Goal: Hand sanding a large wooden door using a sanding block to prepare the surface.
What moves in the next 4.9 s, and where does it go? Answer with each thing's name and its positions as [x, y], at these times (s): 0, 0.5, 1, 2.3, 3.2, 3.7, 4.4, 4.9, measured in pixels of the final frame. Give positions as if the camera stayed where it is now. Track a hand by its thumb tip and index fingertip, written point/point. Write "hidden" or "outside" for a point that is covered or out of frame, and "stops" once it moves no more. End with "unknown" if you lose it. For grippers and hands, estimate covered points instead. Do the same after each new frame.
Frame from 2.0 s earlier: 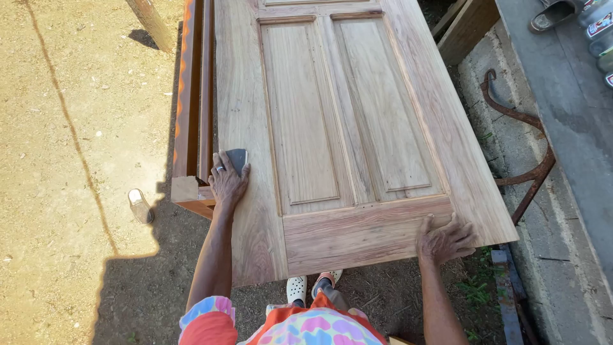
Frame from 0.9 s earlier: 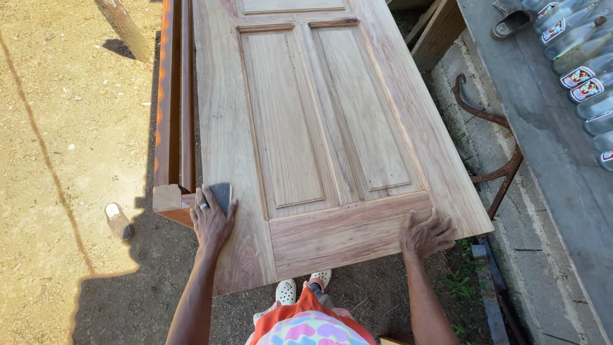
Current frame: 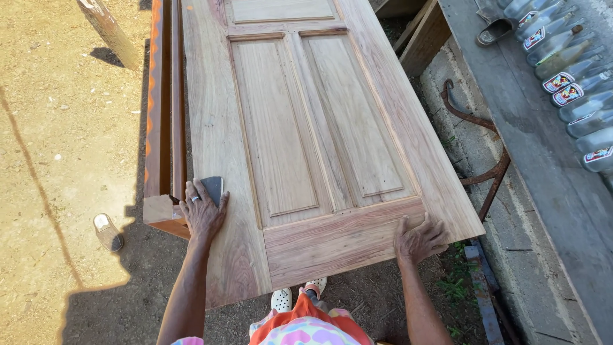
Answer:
dark gray sanding block: [210, 191] [214, 293] [210, 196] [223, 260] [226, 254] [222, 200] [220, 275] [213, 185]
left hand: [226, 194]/[193, 179] [235, 294]/[192, 284] [228, 199]/[193, 184] [233, 268]/[207, 246] [243, 279]/[223, 250] [239, 216]/[223, 192] [254, 298]/[225, 269] [243, 198]/[220, 176]

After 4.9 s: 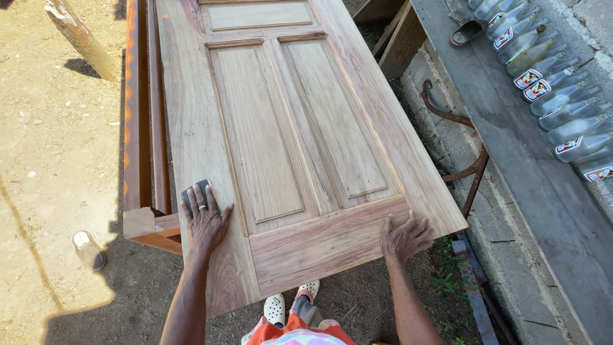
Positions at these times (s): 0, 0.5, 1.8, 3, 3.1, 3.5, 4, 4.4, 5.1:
dark gray sanding block: [198, 196] [213, 284] [206, 230] [184, 210] [181, 198] [200, 261] [193, 227] [189, 192] [222, 255]
left hand: [230, 207]/[206, 187] [248, 307]/[223, 277] [239, 247]/[215, 221] [216, 222]/[193, 198] [215, 207]/[191, 186] [235, 281]/[210, 254] [226, 240]/[200, 217] [221, 199]/[196, 180] [249, 277]/[232, 249]

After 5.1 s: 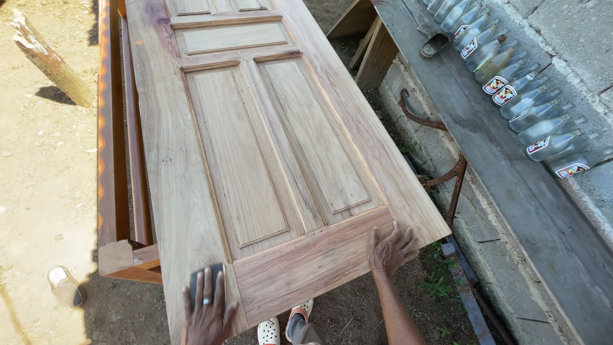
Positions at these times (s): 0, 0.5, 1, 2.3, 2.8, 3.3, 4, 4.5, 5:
dark gray sanding block: [207, 281] [199, 226] [195, 280] [201, 230] [203, 233] [196, 258] [196, 234] [191, 250] [187, 197]
left hand: [235, 303]/[217, 275] [230, 240]/[207, 215] [227, 298]/[205, 271] [234, 244]/[212, 219] [237, 251]/[215, 225] [231, 273]/[209, 248] [228, 248]/[206, 224] [223, 266]/[201, 241] [218, 208]/[196, 188]
right hand: [374, 229]/[396, 222] [373, 225]/[397, 219] [377, 230]/[402, 230] [382, 231]/[410, 230] [381, 231]/[405, 229] [380, 231]/[405, 233] stops

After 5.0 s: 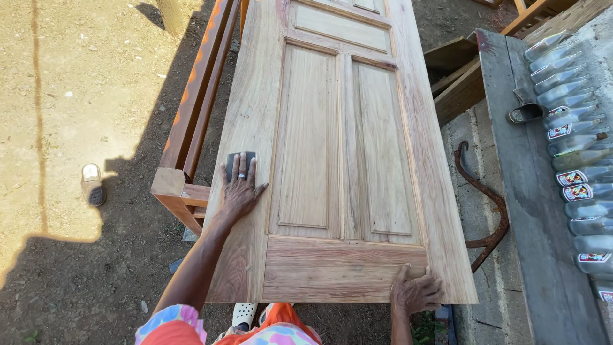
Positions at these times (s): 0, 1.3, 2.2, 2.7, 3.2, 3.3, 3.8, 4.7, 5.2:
dark gray sanding block: [241, 166] [248, 171] [266, 170] [257, 232] [248, 218] [234, 189] [221, 248] [373, 247] [212, 247]
left hand: [266, 185]/[252, 159] [267, 187]/[258, 162] [283, 189]/[282, 166] [273, 260]/[270, 229] [265, 240]/[261, 212] [257, 210]/[249, 184] [247, 261]/[230, 236] [395, 267]/[387, 241] [248, 242]/[218, 228]
right hand: [407, 264]/[435, 274] [409, 261]/[434, 263] [412, 256]/[436, 258] [412, 257]/[438, 261] [415, 257]/[441, 260] [417, 258]/[442, 261] [416, 258]/[441, 259] [446, 248]/[464, 242] [447, 247]/[466, 244]

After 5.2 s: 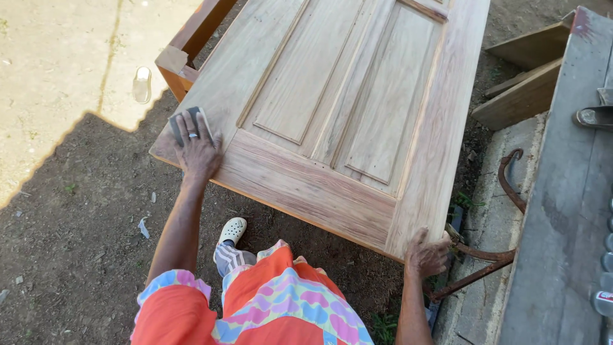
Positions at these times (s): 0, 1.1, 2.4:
dark gray sanding block: [190, 126] [199, 126] [218, 144]
left hand: [224, 136]/[202, 114] [225, 138]/[208, 115] [247, 158]/[228, 133]

